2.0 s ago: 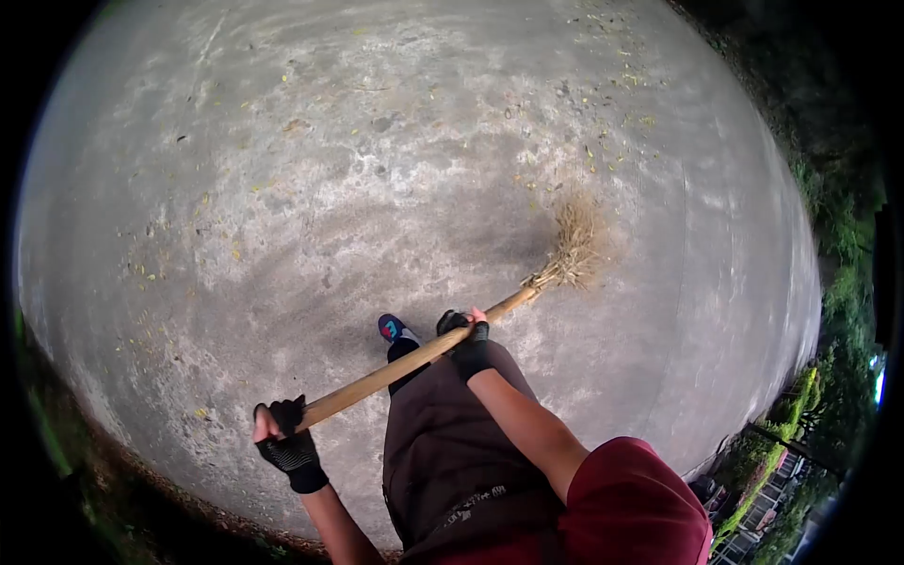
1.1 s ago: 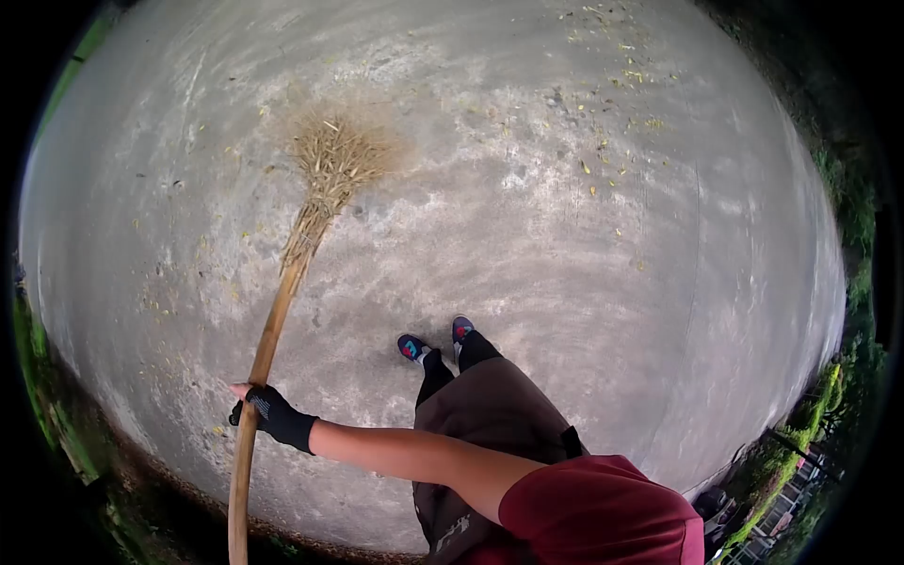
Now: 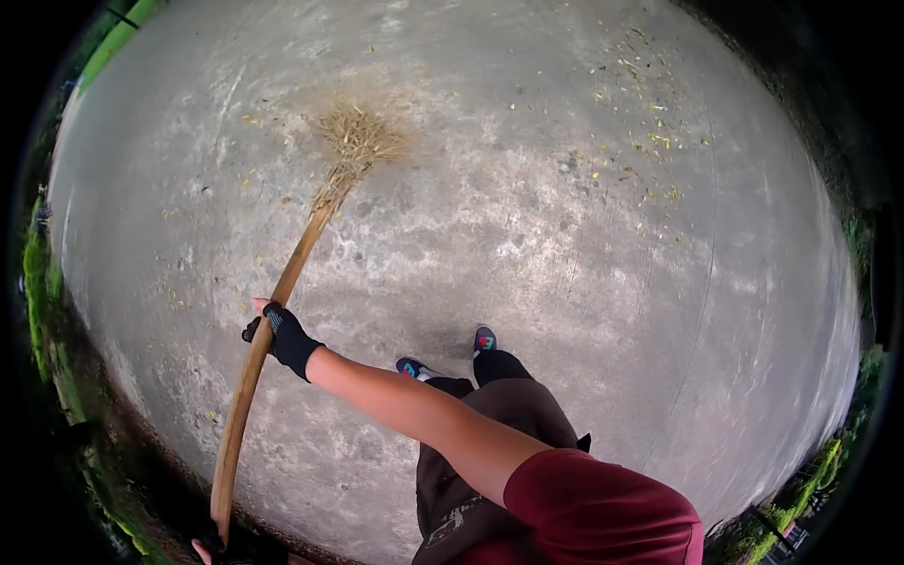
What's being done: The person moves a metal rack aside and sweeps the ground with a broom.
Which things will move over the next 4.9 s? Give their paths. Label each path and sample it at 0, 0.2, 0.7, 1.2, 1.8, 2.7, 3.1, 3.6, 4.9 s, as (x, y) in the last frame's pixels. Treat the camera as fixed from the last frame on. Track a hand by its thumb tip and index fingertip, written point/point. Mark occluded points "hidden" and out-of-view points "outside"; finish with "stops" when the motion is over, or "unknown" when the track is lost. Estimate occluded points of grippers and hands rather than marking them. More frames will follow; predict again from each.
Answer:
straw broom with wooden handle: (298, 260) (378, 323) (367, 405) (305, 276) (672, 259) (653, 85) (638, 100) (569, 11) outside
left hand: (202, 549)/(229, 557) (176, 513)/(195, 524) (232, 404)/(233, 417) (149, 486)/(161, 484) (678, 211)/(672, 216) (547, 45)/(552, 60) (608, 40)/(609, 43) outside/(596, 18) outside
right hand: (256, 298)/(256, 307) (331, 347)/(333, 358) (444, 381)/(430, 381) (278, 281)/(285, 299) (668, 275)/(664, 279) (628, 113)/(629, 122) (639, 131)/(634, 137) (547, 12)/(547, 23) outside

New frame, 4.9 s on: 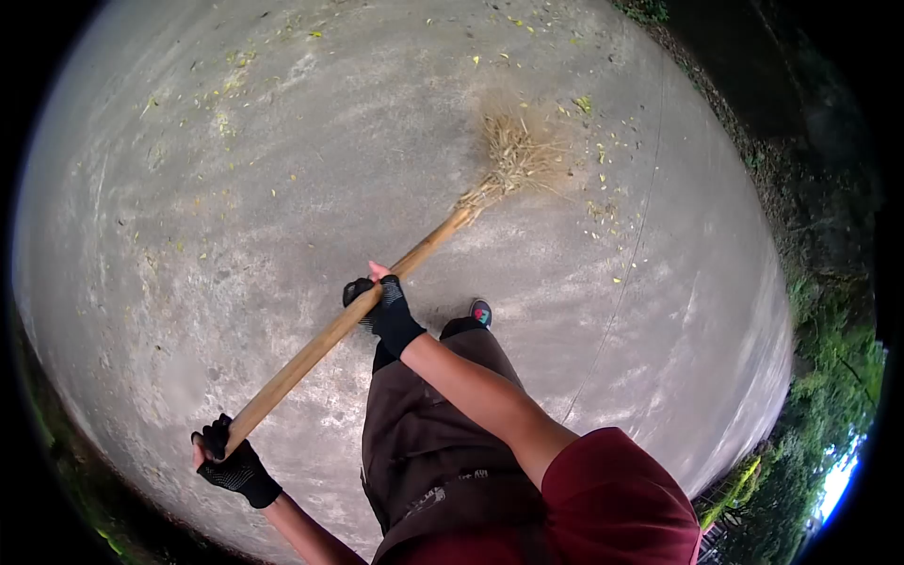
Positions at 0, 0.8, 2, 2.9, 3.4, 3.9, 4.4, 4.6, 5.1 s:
straw broom with wooden handle: (418, 253) (463, 139) (629, 128) (673, 87) outside outside (689, 52) (663, 9) outside
left hand: (194, 442)/(210, 456) (338, 462)/(359, 453) (609, 101)/(620, 123) (670, 40)/(669, 42) outside/(673, 0) outside (688, 15)/(688, 17) outside outside
right hand: (377, 260)/(377, 280) (406, 164)/(404, 181) (580, 136)/(582, 147) (673, 117)/(668, 116) outside (622, 1)/(627, 7) (686, 79)/(683, 78) (642, 28)/(643, 29) outside

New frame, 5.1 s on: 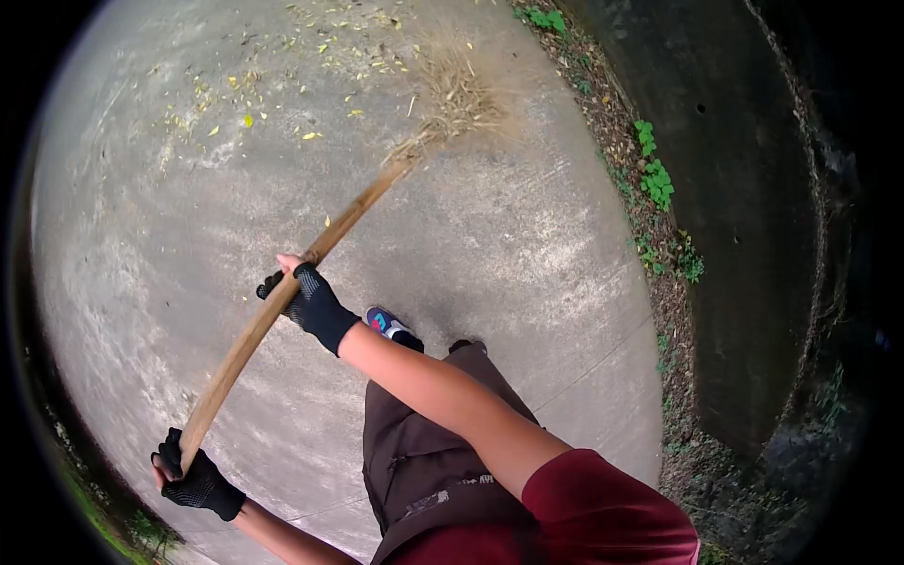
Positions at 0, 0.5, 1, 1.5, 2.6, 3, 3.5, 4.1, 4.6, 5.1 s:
straw broom with wooden handle: (339, 229) (330, 153) outside outside outside outside outside outside outside outside
left hand: (151, 463)/(171, 477) (158, 76)/(150, 100) unknown
right hand: (284, 256)/(284, 267) (404, 193)/(395, 201) (161, 6)/(161, 18) outside outside outside outside outside outside outside

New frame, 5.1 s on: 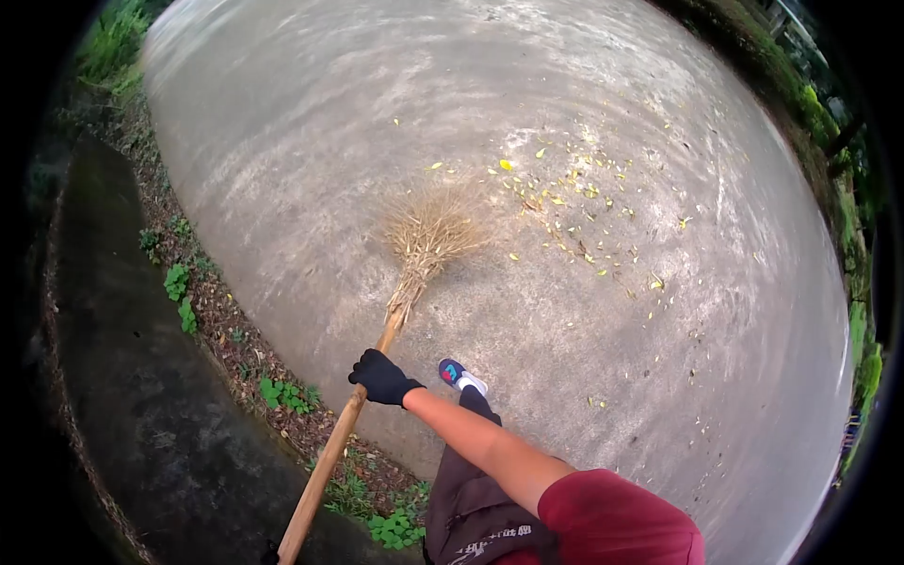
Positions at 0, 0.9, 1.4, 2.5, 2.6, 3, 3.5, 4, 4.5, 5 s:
straw broom with wooden handle: (387, 338) (420, 240) (576, 237) (472, 176) (488, 161) (433, 92) (568, 96) (655, 106) (528, 29) (646, 59)
left hand: (249, 552)/(261, 555) (252, 451)/(265, 461) (474, 259)/(478, 273) (275, 322)/(291, 331) (338, 198)/(344, 212) (275, 200)/(291, 199) (455, 82)/(461, 87) (580, 30)/(581, 34) (527, 1)/(534, 3) (613, 20)/(612, 20)
right hand: (370, 390)/(365, 385) (399, 293)/(394, 286) (574, 260)/(578, 258) (465, 232)/(460, 224) (511, 206)/(512, 199) (422, 127)/(416, 125) (542, 123)/(547, 123) (655, 159)/(654, 154) (517, 53)/(515, 52) (660, 98)/(661, 98)

